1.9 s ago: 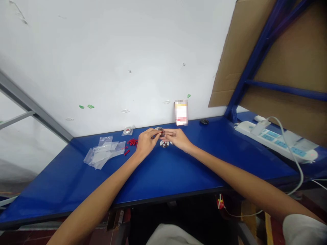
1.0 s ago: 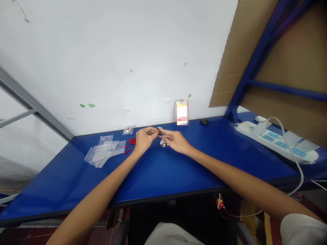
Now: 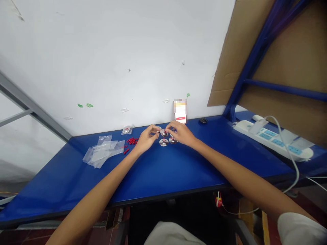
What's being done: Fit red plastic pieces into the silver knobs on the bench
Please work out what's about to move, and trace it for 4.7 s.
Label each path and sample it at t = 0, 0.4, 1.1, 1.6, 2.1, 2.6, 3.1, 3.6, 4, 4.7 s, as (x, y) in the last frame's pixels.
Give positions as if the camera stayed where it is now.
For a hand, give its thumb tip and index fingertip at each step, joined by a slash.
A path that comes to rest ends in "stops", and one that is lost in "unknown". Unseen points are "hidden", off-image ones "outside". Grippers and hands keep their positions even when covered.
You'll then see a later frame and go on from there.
silver knob: hidden (158, 129) (157, 130) (160, 119) (161, 129) (160, 131) (158, 131) (157, 132) (158, 132) (161, 137)
red plastic piece: hidden hidden (135, 140) (139, 129) (152, 131) (157, 132) (156, 132) (156, 132) (160, 132) (161, 134)
left hand: (160, 135)/(160, 132) (142, 130)/(145, 129) (135, 140)/(137, 141) (139, 130)/(141, 128) (154, 130)/(151, 129) (157, 132)/(160, 132) (156, 132)/(158, 132) (156, 131)/(156, 133) (160, 131)/(159, 132) (158, 135)/(159, 136)
right hand: (167, 130)/(166, 131) (169, 134)/(168, 135) (158, 134)/(158, 132) (162, 120)/(160, 119) (161, 128)/(163, 129) (159, 131)/(159, 130) (158, 132)/(157, 129) (160, 136)/(155, 129) (161, 131)/(159, 130) (163, 133)/(161, 133)

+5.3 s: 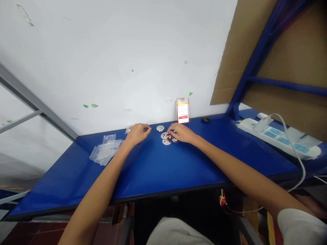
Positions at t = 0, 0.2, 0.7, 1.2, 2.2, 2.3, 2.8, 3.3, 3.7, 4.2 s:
silver knob: (160, 128) (160, 128) (160, 129) (166, 125) (160, 130) (159, 130) (161, 130) (165, 130) (178, 132) (183, 135)
red plastic piece: hidden hidden (140, 141) (154, 129) (156, 131) (157, 131) (162, 130) (165, 129) (181, 128) (184, 131)
left hand: (150, 129)/(151, 131) (139, 136)/(140, 137) (142, 142)/(141, 141) (154, 131)/(154, 128) (159, 131)/(160, 131) (159, 131)/(159, 130) (163, 130)/(162, 132) (164, 131)/(165, 133) (159, 130)/(160, 129) (148, 127)/(149, 128)
right hand: (171, 131)/(168, 133) (166, 128)/(162, 125) (161, 131)/(160, 132) (166, 122)/(164, 123) (160, 133)/(158, 128) (160, 133)/(157, 128) (163, 129)/(163, 131) (167, 130)/(164, 132) (181, 125)/(180, 127) (187, 130)/(185, 132)

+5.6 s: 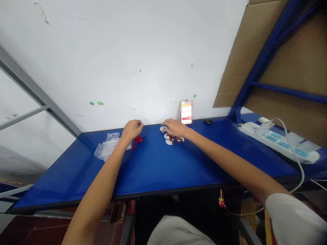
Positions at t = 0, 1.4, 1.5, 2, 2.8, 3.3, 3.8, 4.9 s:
silver knob: (163, 129) (161, 117) (162, 118) (171, 126) (167, 128) (165, 130) (164, 129) (174, 132)
red plastic piece: hidden hidden hidden (140, 141) (163, 128) (162, 130) (162, 130) (172, 130)
left hand: (143, 124)/(143, 126) (139, 133)/(139, 134) (140, 136)/(141, 137) (143, 141)/(143, 141) (163, 128)/(165, 128) (163, 130)/(164, 129) (163, 131)/(163, 130) (167, 131)/(168, 132)
right hand: (165, 129)/(162, 127) (162, 118)/(161, 117) (163, 118)/(161, 117) (174, 125)/(171, 124) (169, 125)/(165, 127) (167, 128)/(163, 128) (165, 130)/(161, 127) (173, 129)/(171, 131)

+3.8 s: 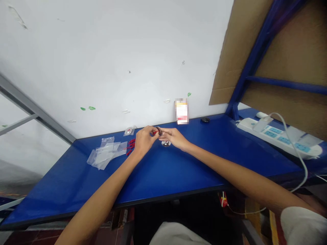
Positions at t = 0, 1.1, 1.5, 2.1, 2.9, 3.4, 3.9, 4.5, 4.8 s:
silver knob: (158, 131) (169, 134) (173, 139) (173, 143) (171, 144) (171, 147) stops
red plastic piece: (156, 133) (167, 132) (172, 136) (173, 140) hidden hidden hidden hidden hidden
red plastic piece: hidden hidden hidden hidden hidden hidden (134, 141) (136, 130) (138, 128)
left hand: (157, 133)/(158, 132) (162, 133)/(163, 134) (152, 130)/(154, 132) (149, 128)/(150, 131) (170, 143)/(170, 142) (142, 134)/(142, 136) (135, 141)/(133, 140) (138, 130)/(139, 130) (137, 129)/(140, 129)
right hand: (159, 133)/(155, 130) (168, 130)/(166, 133) (174, 137)/(172, 139) (177, 142)/(173, 141) (177, 141)/(174, 141) (169, 137)/(169, 138) (167, 135)/(165, 136) (158, 132)/(155, 128) (159, 132)/(156, 133)

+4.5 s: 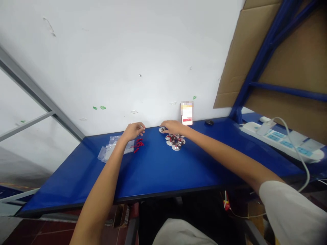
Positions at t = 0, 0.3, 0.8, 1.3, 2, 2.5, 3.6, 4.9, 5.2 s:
silver knob: (162, 129) (162, 131) (168, 123) (168, 131) (167, 132) (171, 133) (183, 133) hidden hidden
red plastic piece: (144, 129) (145, 128) (155, 128) (166, 132) (168, 132) (171, 130) (188, 131) hidden hidden
left hand: (145, 129)/(146, 130) (144, 128)/(147, 128) (155, 129)/(157, 128) (167, 133)/(167, 133) (168, 132)/(167, 136) (170, 131)/(168, 136) (160, 129)/(161, 131) (141, 140)/(142, 141) (142, 138)/(143, 138)
right hand: (163, 132)/(160, 129) (165, 133)/(162, 133) (167, 122)/(167, 122) (168, 132)/(166, 129) (169, 133)/(168, 131) (173, 129)/(170, 132) (188, 129)/(187, 130) (167, 130)/(166, 128) (164, 134)/(161, 130)

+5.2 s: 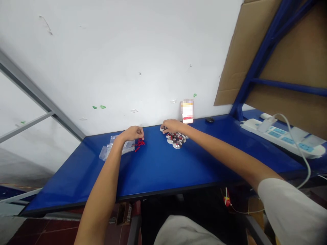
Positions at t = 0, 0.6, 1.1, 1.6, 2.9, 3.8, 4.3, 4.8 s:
silver knob: (163, 129) (165, 122) (177, 126) (172, 127) (169, 131) (172, 133) (185, 134) (186, 135)
red plastic piece: (142, 138) (143, 132) (164, 125) (168, 129) (170, 131) (173, 132) (186, 130) (187, 130)
left hand: (143, 137)/(143, 137) (143, 134)/(144, 134) (163, 127)/(166, 126) (170, 129)/(171, 129) (172, 131)/(170, 132) (173, 134)/(174, 132) (152, 125)/(153, 126) (153, 127)/(154, 129)
right hand: (164, 133)/(161, 129) (165, 123)/(165, 124) (176, 124)/(176, 126) (173, 128)/(169, 127) (171, 131)/(171, 131) (177, 129)/(175, 130) (186, 126)/(185, 127) (186, 127)/(184, 127)

